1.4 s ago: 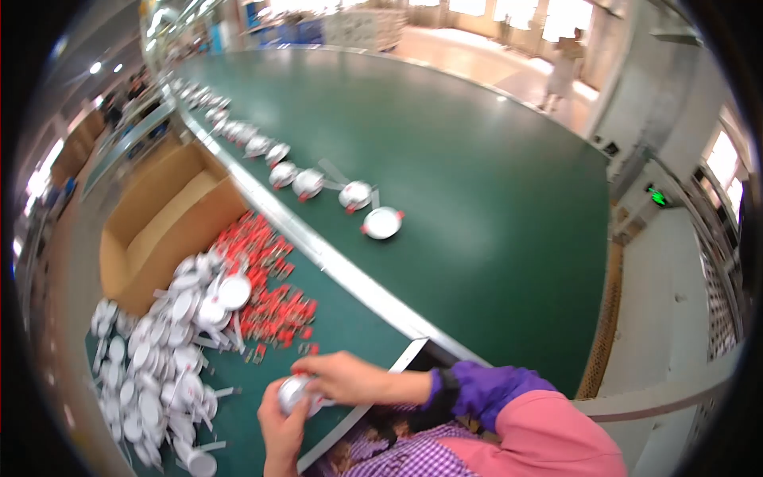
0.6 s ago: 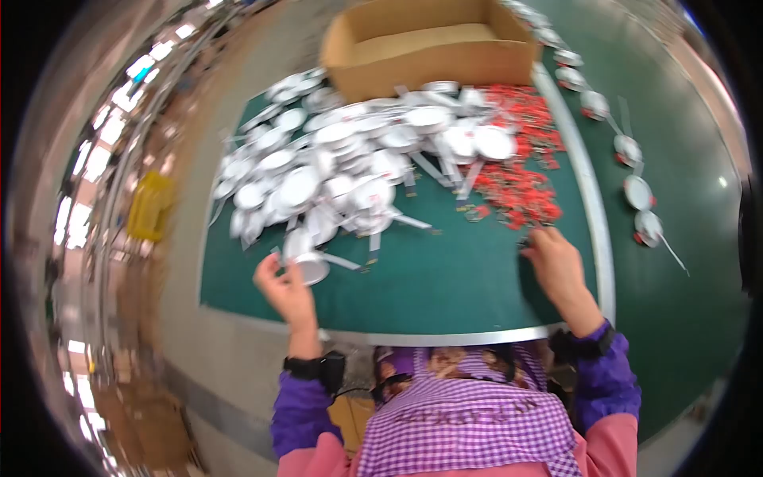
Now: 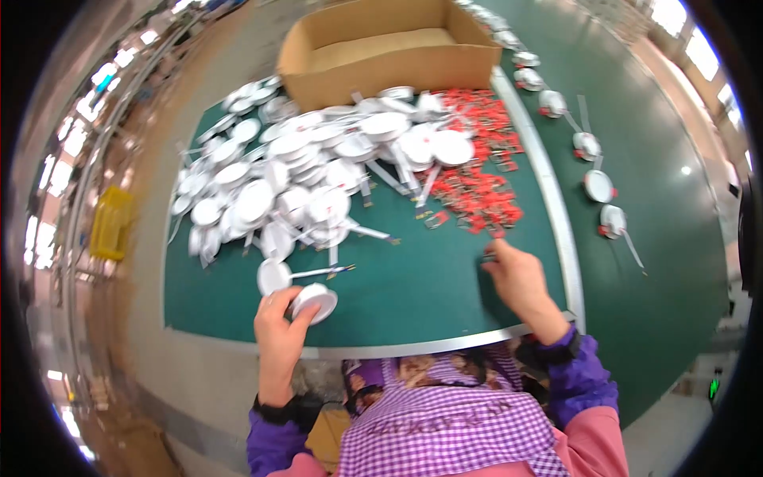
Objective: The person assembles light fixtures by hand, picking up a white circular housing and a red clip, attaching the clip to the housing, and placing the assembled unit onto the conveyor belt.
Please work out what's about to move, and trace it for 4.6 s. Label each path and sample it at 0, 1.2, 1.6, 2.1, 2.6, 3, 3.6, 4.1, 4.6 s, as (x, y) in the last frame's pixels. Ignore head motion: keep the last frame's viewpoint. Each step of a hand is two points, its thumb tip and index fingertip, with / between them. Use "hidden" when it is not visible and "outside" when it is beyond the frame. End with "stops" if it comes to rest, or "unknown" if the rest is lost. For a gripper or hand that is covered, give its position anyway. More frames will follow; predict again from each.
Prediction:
white round light housing: (314, 303) (459, 271) (459, 269) (451, 287) (432, 286) (410, 278) (414, 295) (421, 292) (422, 300)
red spring clip: (491, 252) (484, 260) (482, 259) (477, 278) (456, 276) hidden hidden hidden hidden
red spring clip: hidden hidden hidden hidden hidden (470, 223) (433, 274) (439, 278) (446, 282)
left hand: (312, 307)/(300, 292) (457, 283)/(449, 258) (460, 284)/(453, 259) (453, 301)/(448, 269) (440, 300)/(434, 274) (410, 284)/(406, 267) (430, 295)/(425, 280) (440, 298)/(435, 285) (448, 308)/(444, 288)
right hand: (490, 265)/(493, 252) (489, 274)/(490, 265) (486, 281)/(487, 269) (470, 298)/(474, 267) (459, 288)/(460, 261) (458, 238)/(469, 235) (453, 276)/(448, 267) (455, 298)/(445, 287) (462, 296)/(452, 273)

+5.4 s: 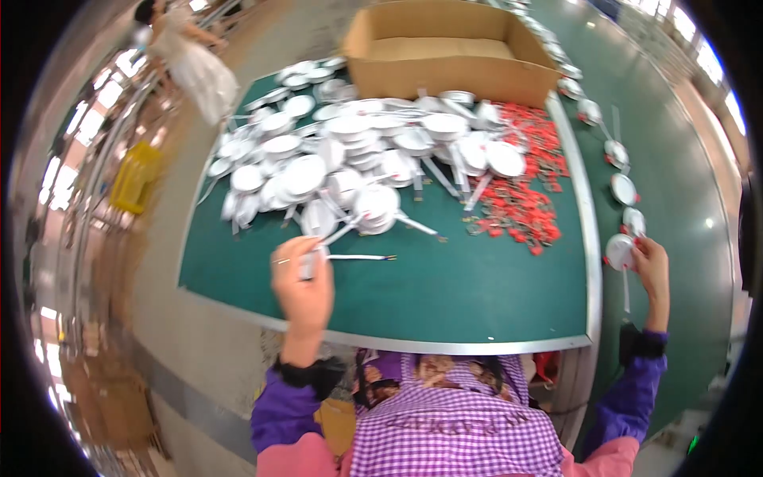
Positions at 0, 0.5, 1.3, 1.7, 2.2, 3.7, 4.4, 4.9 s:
white round light housing: (620, 252) (650, 246) stops
white round light housing: (310, 260) (351, 259) (422, 274) (403, 269) (466, 277) (463, 286) (467, 281) (455, 283)
white round light housing: (377, 205) (448, 233) stops
red spring clip: hidden hidden hidden (518, 271) (520, 267) (489, 278) hidden hidden
left hand: (319, 255)/(316, 239) (365, 282)/(336, 246) (423, 277)/(418, 257) (393, 266)/(390, 258) (466, 285)/(471, 266) (477, 298)/(471, 281) (477, 290)/(472, 270) (464, 293)/(461, 272)
right hand: (634, 251)/(635, 242) (536, 231)/(536, 219) (518, 282)/(516, 280) (514, 293)/(514, 290) (531, 280)/(530, 272) (489, 295)/(494, 292) (493, 296)/(498, 278) (511, 274)/(514, 272)

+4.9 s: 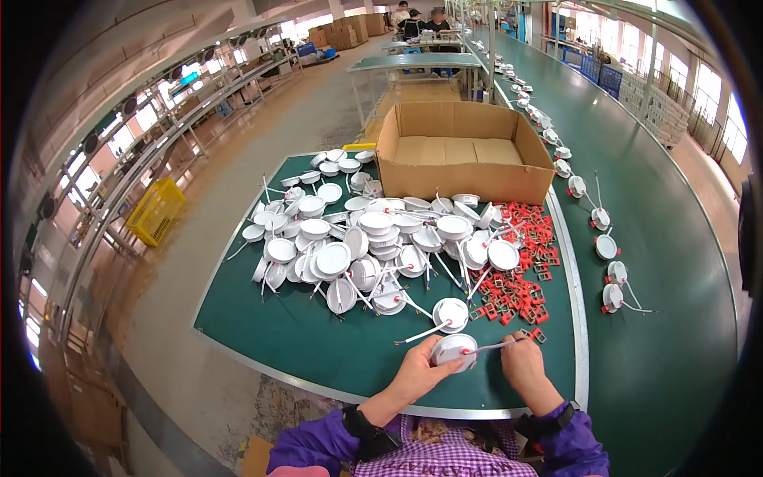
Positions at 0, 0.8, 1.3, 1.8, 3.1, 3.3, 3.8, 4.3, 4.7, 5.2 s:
white round light housing: (454, 353) (451, 356) (454, 355) (460, 361) (456, 360) (454, 359) (456, 354) (472, 345) (483, 345) (484, 355)
red spring clip: (520, 335) (517, 348) (519, 347) (518, 351) (515, 352) (515, 352) (531, 341) (532, 330) (498, 340) (498, 346)
left hand: (461, 360)/(459, 344) (453, 357)/(458, 343) (457, 361)/(460, 348) (464, 369)/(464, 356) (464, 366)/(461, 357) (462, 366)/(460, 356) (462, 360)/(463, 350) (479, 356)/(475, 342) (485, 359)/(480, 346) (483, 368)/(480, 356)
right hand: (504, 348)/(506, 347) (517, 343)/(518, 341) (522, 347)/(525, 346) (519, 356)/(524, 354) (516, 362)/(519, 357) (514, 364)/(519, 358) (535, 346)/(534, 344) (538, 335)/(536, 331) (501, 354)/(503, 347) (499, 363)/(503, 352)

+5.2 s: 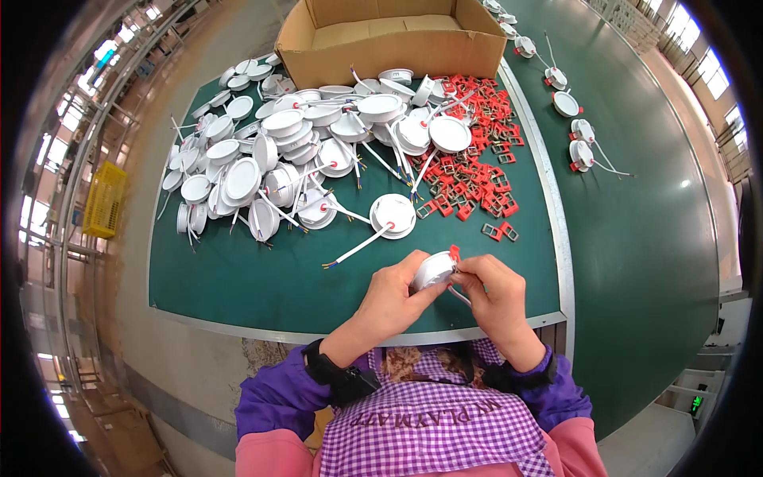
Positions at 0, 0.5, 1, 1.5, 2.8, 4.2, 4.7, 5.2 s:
white round light housing: (435, 271) (459, 296) (514, 260) (614, 220) stops
white round light housing: (392, 216) (392, 216) (392, 216) (400, 216) (423, 260) (444, 279) (451, 268) (430, 265)
red spring clip: (454, 254) (470, 275) hidden hidden hidden hidden hidden hidden
red spring clip: (509, 231) (509, 231) (509, 231) (517, 233) (447, 252) hidden hidden hidden
red spring clip: (492, 233) (492, 233) (492, 233) (492, 233) (492, 233) (500, 240) (462, 243) (447, 251)
left hand: (440, 283)/(435, 268) (458, 310)/(455, 291) (439, 275)/(439, 256) (404, 227)/(390, 185) (437, 264)/(428, 245) (435, 286)/(432, 272) (459, 302)/(456, 255) (436, 274)/(429, 253)
right hand: (460, 276)/(462, 262) (466, 292)/(471, 265) (529, 250)/(528, 242) (519, 233)/(521, 223) (454, 269)/(457, 260) (504, 244)/(511, 240) (472, 242)/(475, 241) (469, 257)/(469, 248)

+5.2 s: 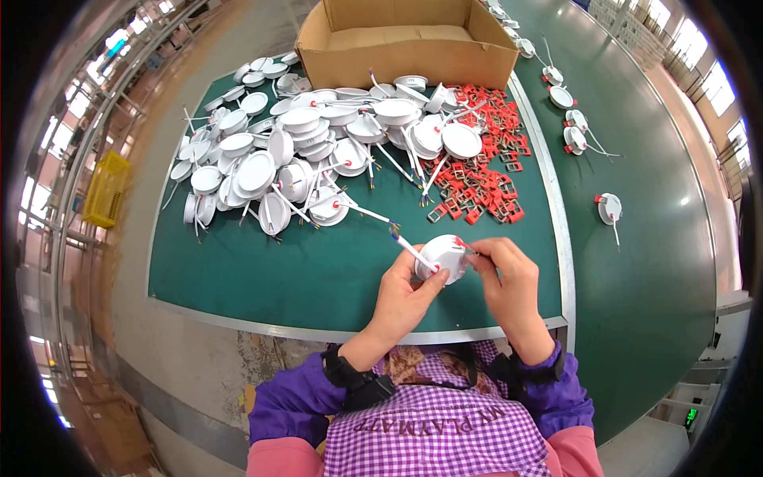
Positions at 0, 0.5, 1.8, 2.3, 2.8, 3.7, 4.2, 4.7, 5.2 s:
white round light housing: (442, 260) (446, 255) (592, 209) (595, 190) stops
white round light housing: hidden hidden hidden (360, 220) (396, 220) (430, 245) (439, 249) (445, 251) (427, 264)
white round light housing: (328, 206) (328, 206) (328, 205) (356, 261) (376, 274) stops
red spring clip: hidden hidden hidden (476, 215) (478, 220) (459, 252) (460, 244) (462, 248) (450, 264)
left hand: (447, 271)/(439, 251) (450, 273)/(446, 247) (341, 210)/(344, 182) (403, 247)/(406, 238) (390, 232)/(409, 195) (436, 246)/(419, 228) (449, 259)/(436, 234) (451, 265)/(440, 242) (431, 273)/(421, 249)
right hand: (479, 254)/(480, 245) (482, 269)/(477, 255) (611, 225)/(617, 216) (486, 219)/(481, 209) (484, 228)/(491, 222) (461, 265)/(466, 255) (460, 263)/(463, 261) (461, 259)/(461, 260) (445, 277)/(450, 258)

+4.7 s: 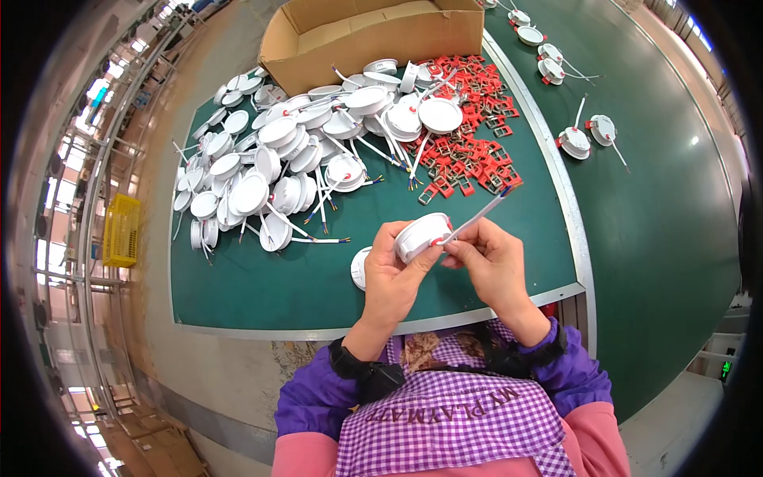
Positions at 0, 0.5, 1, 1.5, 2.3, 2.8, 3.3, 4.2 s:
white round light housing: (422, 237) (411, 249) (386, 262) (411, 262) (423, 254) (438, 274) (571, 186) (554, 174)
white round light housing: (361, 268) (361, 268) (361, 268) (361, 268) (361, 268) (361, 268) (361, 268) (335, 258)
red spring clip: (449, 228) (440, 246) hidden hidden hidden hidden hidden hidden
red spring clip: hidden hidden (464, 180) (467, 213) (449, 239) (472, 254) hidden hidden
left hand: (436, 249)/(422, 226) (417, 260)/(405, 236) (398, 272)/(387, 243) (430, 259)/(424, 242) (452, 262)/(443, 247) (465, 285)/(462, 262) (404, 283)/(391, 221) (348, 251)/(341, 239)
right hand: (450, 240)/(452, 241) (435, 261)/(440, 240) (469, 190)/(471, 180) (471, 217)/(474, 214) (471, 265)/(462, 251) (478, 273)/(476, 241) (585, 183)/(585, 169) (428, 201)/(427, 199)

